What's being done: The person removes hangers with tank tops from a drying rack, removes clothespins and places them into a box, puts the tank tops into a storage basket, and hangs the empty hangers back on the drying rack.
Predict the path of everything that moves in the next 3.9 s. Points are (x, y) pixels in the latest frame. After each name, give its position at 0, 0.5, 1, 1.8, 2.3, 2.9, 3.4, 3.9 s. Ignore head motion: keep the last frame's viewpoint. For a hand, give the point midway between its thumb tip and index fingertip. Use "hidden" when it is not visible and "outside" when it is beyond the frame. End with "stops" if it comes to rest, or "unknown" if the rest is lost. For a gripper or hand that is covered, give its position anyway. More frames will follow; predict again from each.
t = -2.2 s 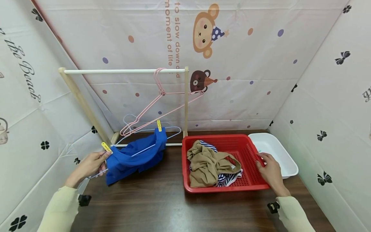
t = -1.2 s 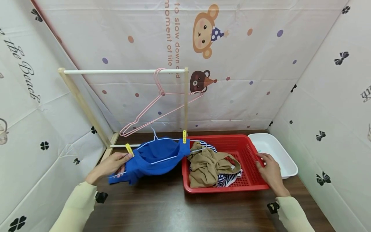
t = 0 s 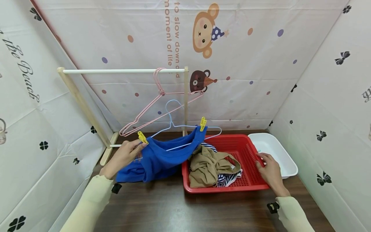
blue tank top: (163, 159) (173, 151) (181, 143) (197, 138) (205, 151) (206, 159) stops
light blue wire hanger: (173, 128) (183, 116) (191, 107) (207, 93) (221, 118) (220, 135) (220, 143) (222, 145)
yellow clothespin: (203, 124) (215, 113) (225, 104) (249, 88) (255, 114) (249, 130) (246, 140) (247, 143)
yellow clothespin: (143, 138) (151, 126) (158, 116) (170, 104) (188, 126) (191, 143) (193, 150) (195, 152)
left hand: (144, 149) (153, 137) (159, 128) (173, 116) (190, 137) (192, 153) (193, 159) (195, 161)

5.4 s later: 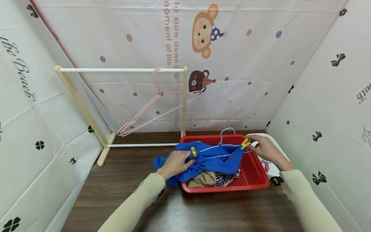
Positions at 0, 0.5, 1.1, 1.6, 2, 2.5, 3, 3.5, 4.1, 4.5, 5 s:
yellow clothespin: (246, 144) (245, 144) (246, 144) (253, 137) (256, 138) (267, 138) (270, 153) (264, 167) stops
right hand: (250, 143) (249, 143) (250, 143) (258, 136) (263, 136) (273, 137) (273, 154) (272, 145) (259, 130) (235, 130) (201, 145)

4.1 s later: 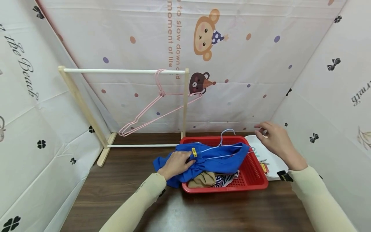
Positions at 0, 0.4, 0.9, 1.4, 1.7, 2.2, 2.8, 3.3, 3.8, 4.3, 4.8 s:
light blue wire hanger: (221, 146) (221, 146) (222, 145) (221, 145) (221, 145) (221, 145) (221, 144) (213, 148) (220, 145) stops
yellow clothespin: (194, 152) (194, 152) (194, 152) (194, 152) (194, 152) (195, 153) (196, 151) (207, 136) (231, 125) (257, 125) (263, 142)
right hand: (258, 131) (235, 130) (202, 145) (194, 152) (194, 152) (194, 153) (197, 150) (208, 138) (235, 127) (260, 123) (265, 141)

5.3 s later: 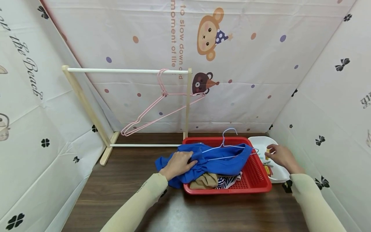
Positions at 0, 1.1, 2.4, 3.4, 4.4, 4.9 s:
yellow clothespin: (268, 154) (265, 166) stops
right hand: (269, 153) (260, 143) (246, 148) (259, 150) (262, 151) (257, 150)

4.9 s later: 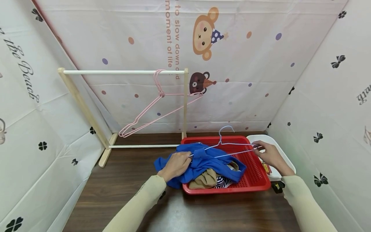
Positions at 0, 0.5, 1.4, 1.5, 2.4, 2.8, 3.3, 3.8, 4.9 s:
light blue wire hanger: (220, 144) (224, 147) (224, 148) (224, 148) (223, 147) (222, 147) (221, 149) (212, 146) (178, 128)
left hand: (190, 161) (194, 157) (183, 158) (181, 159) (175, 171) (174, 166) (184, 161) (174, 161) (142, 154)
right hand: (256, 149) (257, 152) (259, 153) (259, 153) (259, 154) (257, 154) (255, 156) (256, 159) (256, 160)

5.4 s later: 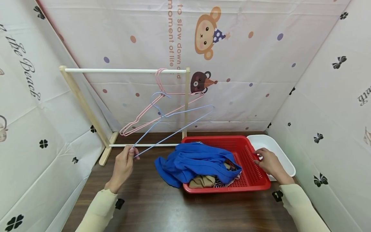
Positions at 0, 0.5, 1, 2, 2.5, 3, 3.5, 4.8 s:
light blue wire hanger: (163, 118) (145, 112) (131, 113) (151, 105) (159, 96) (163, 91) (166, 96) (166, 96)
left hand: (134, 151) (123, 151) (114, 152) (121, 139) (125, 128) (129, 120) (133, 121) (171, 156)

